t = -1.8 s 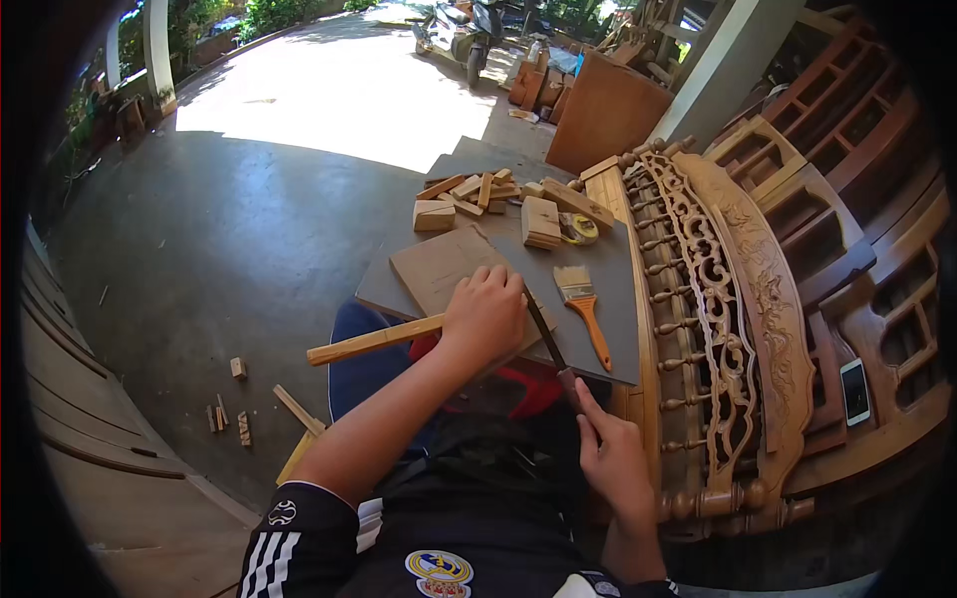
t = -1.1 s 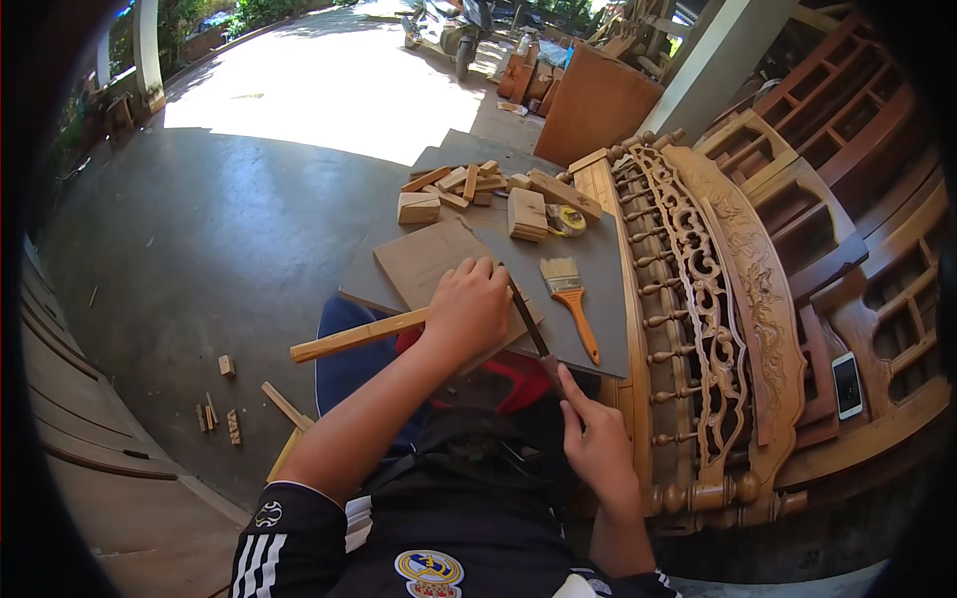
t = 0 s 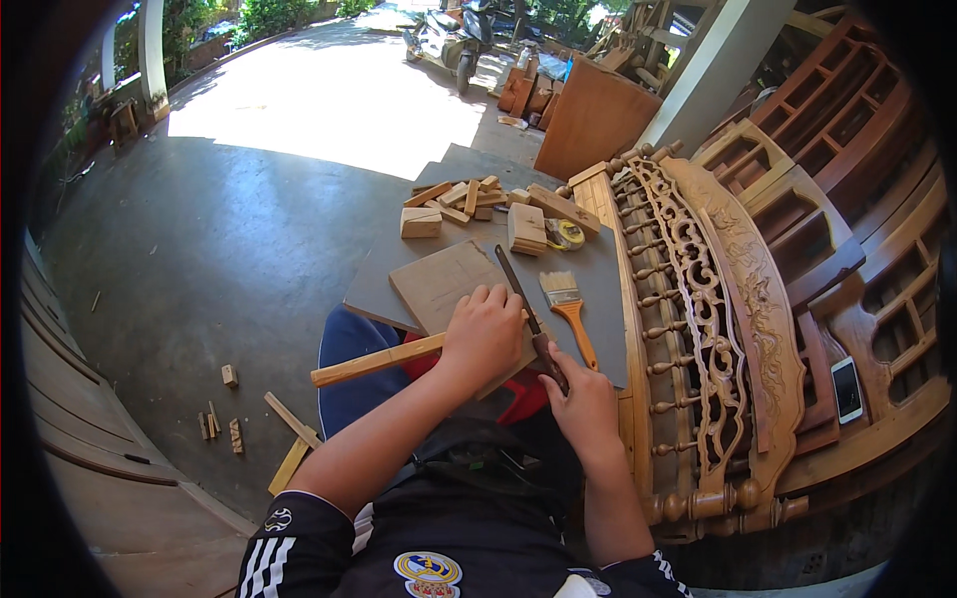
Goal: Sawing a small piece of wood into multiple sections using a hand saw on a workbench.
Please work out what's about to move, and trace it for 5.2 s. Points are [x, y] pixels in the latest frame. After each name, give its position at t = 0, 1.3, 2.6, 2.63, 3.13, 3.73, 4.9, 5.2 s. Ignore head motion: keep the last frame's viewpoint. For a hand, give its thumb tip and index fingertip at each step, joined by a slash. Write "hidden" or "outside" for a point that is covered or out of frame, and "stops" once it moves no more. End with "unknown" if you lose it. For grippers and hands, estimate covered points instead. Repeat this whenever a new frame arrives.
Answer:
small hand saw with brown handle: [529, 315] [544, 322] [544, 350] [542, 342] [544, 351] stops
right hand: [544, 377]/[553, 336] [567, 370]/[565, 354] [563, 404]/[563, 386] [559, 393]/[559, 376] [563, 403]/[563, 389] [566, 393]/[564, 375] [565, 391]/[564, 378] [557, 403]/[557, 387]

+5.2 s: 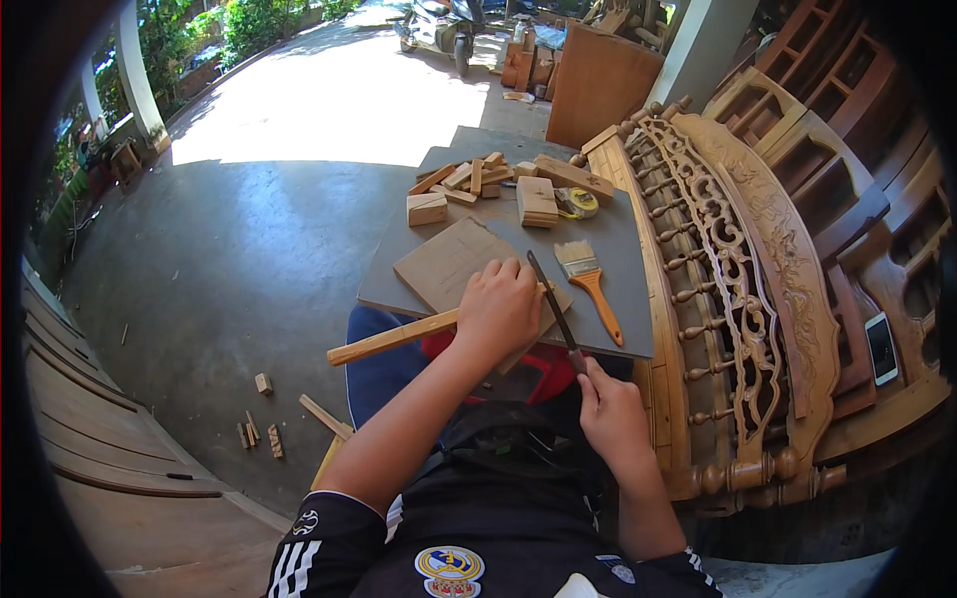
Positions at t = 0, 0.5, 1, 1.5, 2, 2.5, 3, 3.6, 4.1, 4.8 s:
small hand saw with brown handle: [562, 324] [553, 302] [556, 303] [566, 322] [583, 354] [587, 357] [577, 339] [578, 348] [573, 339] [586, 355]
right hand: [582, 378]/[581, 362] [573, 350]/[572, 334] [576, 352]/[577, 334] [589, 371]/[585, 355] [605, 408]/[603, 391] [610, 412]/[607, 396] [596, 394]/[594, 381] [599, 401]/[597, 386] [593, 392]/[589, 379] [609, 411]/[603, 393]

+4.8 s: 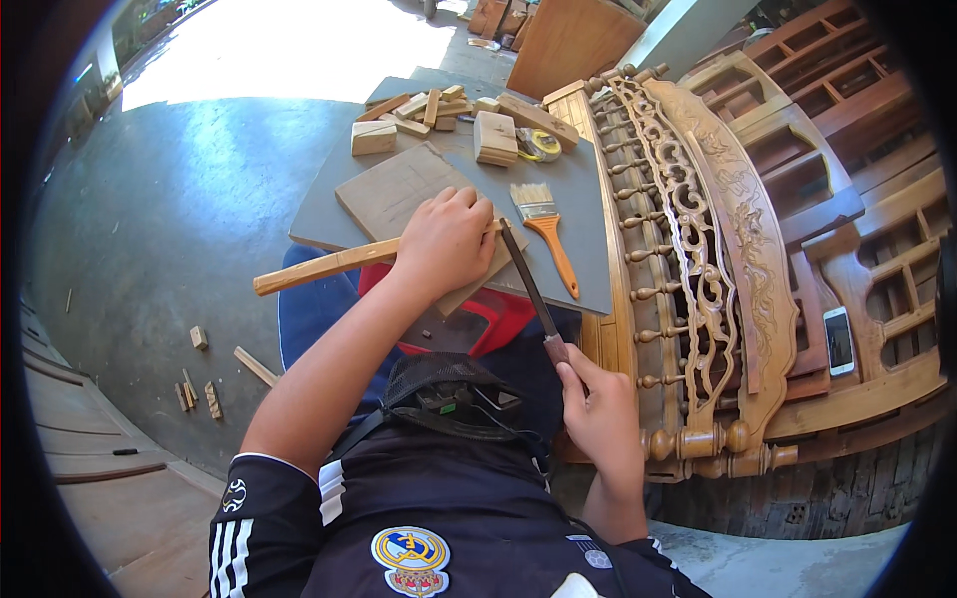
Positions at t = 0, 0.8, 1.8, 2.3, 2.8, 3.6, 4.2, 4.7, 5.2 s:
small hand saw with brown handle: [540, 305] [510, 239] [509, 246] [506, 235] [505, 235] [522, 276] [506, 244] stops
right hand: [563, 368]/[557, 347] [532, 290]/[529, 274] [528, 301]/[526, 285] [526, 279]/[522, 272] [526, 280]/[522, 271] [543, 330]/[544, 326] [525, 294]/[525, 289] [522, 284]/[521, 272] [524, 284]/[522, 280]

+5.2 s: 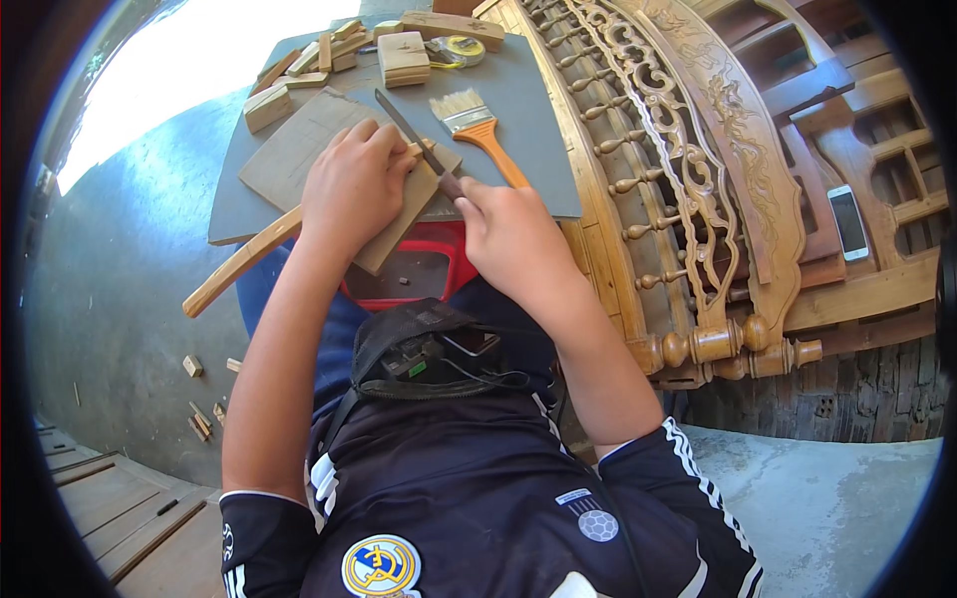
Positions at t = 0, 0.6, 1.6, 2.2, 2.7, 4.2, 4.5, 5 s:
small hand saw with brown handle: [434, 161] [425, 172] [438, 188] [457, 186] [465, 205] [445, 188] [442, 183] [443, 178]
left hand: [403, 158]/[391, 154] [383, 161]/[375, 156] [390, 160]/[379, 156] [419, 166]/[407, 160] [411, 160]/[399, 156] stops
right hand: [462, 208]/[461, 204] [453, 234]/[456, 226] [472, 242]/[475, 233] [492, 247]/[488, 228] [505, 263]/[495, 246] [478, 232]/[478, 223] [481, 229]/[481, 224] [478, 220]/[474, 210]

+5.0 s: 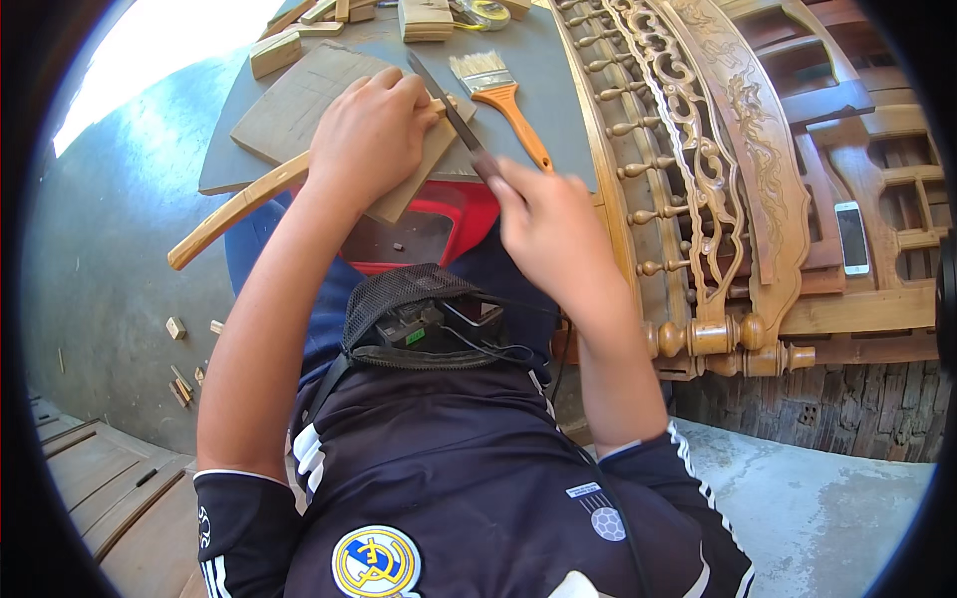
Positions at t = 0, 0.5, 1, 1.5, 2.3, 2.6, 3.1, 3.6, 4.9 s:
small hand saw with brown handle: [467, 136] [455, 122] [456, 118] [453, 118] [506, 185] [626, 140] [538, 85] stops
long wooden stick: [302, 166] [296, 168] [298, 170] [295, 173] [300, 169] [308, 177] [293, 176] [284, 187] [292, 180]
paintbrush with orange handle: [498, 97] [498, 97] [498, 97] [498, 97] [498, 97] [498, 97] [500, 94] [489, 147] [498, 133]
flat rectangular wooden board: [318, 114] [318, 114] [318, 114] [318, 114] [318, 114] [318, 114] [357, 124] [343, 139] [363, 133]
left hand: [424, 112]/[412, 106] [424, 114]/[411, 108] [423, 113]/[409, 107] [420, 115]/[408, 109] [424, 115]/[409, 109] [421, 106]/[406, 99] [414, 126]/[406, 110] [383, 100]/[370, 100] [387, 102]/[373, 104]
right hand: [499, 183]/[494, 173] [488, 180]/[487, 175] [478, 166]/[477, 156] [478, 172]/[475, 161] [543, 259]/[534, 241] [629, 205]/[622, 178] [526, 142]/[537, 110] [570, 203]/[554, 154] [552, 169]/[535, 134]

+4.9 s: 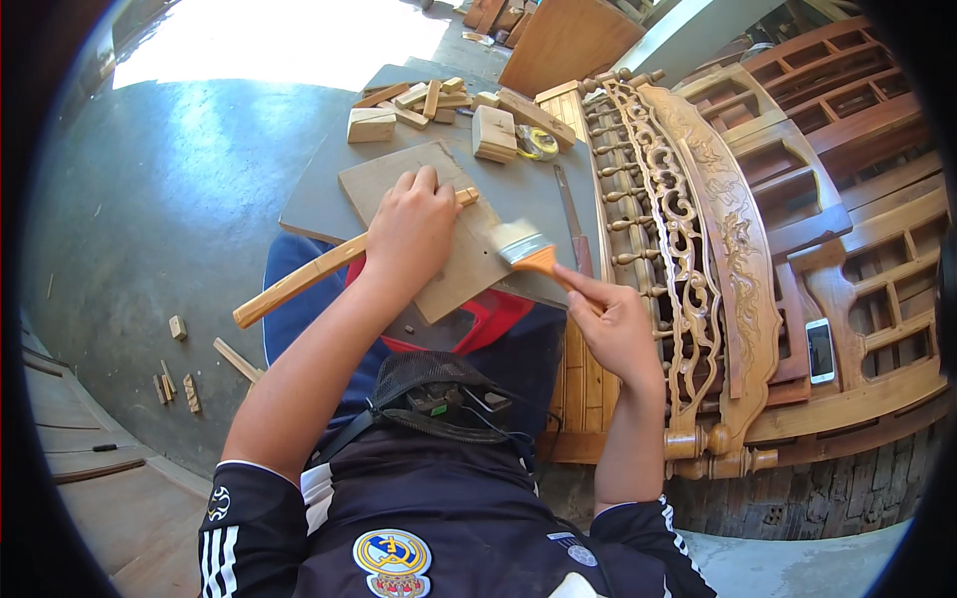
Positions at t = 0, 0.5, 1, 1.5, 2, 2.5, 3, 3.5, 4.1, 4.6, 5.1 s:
small hand saw with brown handle: [573, 221] [573, 221] [573, 221] [573, 221] [579, 232] [516, 220] [525, 234] [534, 195] [580, 214] [581, 240] [590, 257]
long wooden stick: [356, 247] [353, 248] [349, 245] [347, 240] [392, 234] [392, 239] [387, 240] [386, 240] [393, 236] stops
paintbrush with orange handle: [540, 260] [521, 268] [543, 228] [537, 216] stops
left hand: [453, 207]/[439, 204] [452, 206]/[438, 206] [456, 211]/[449, 207] [463, 225]/[458, 217] [500, 239]/[495, 229] [501, 239]/[492, 233] [497, 230]/[488, 223] [502, 231]/[499, 218] [566, 286]/[557, 278] [573, 318]/[568, 317] [567, 327]/[582, 316]
right hand: [572, 294]/[563, 263] [552, 305]/[538, 279] [554, 265]/[547, 245] [578, 272]/[594, 248] [602, 294]/[607, 271] [558, 291]/[560, 258] [539, 302]/[541, 270] [525, 278]/[533, 261] [547, 303]/[561, 299] [547, 339]/[570, 336] [558, 338]/[574, 342]

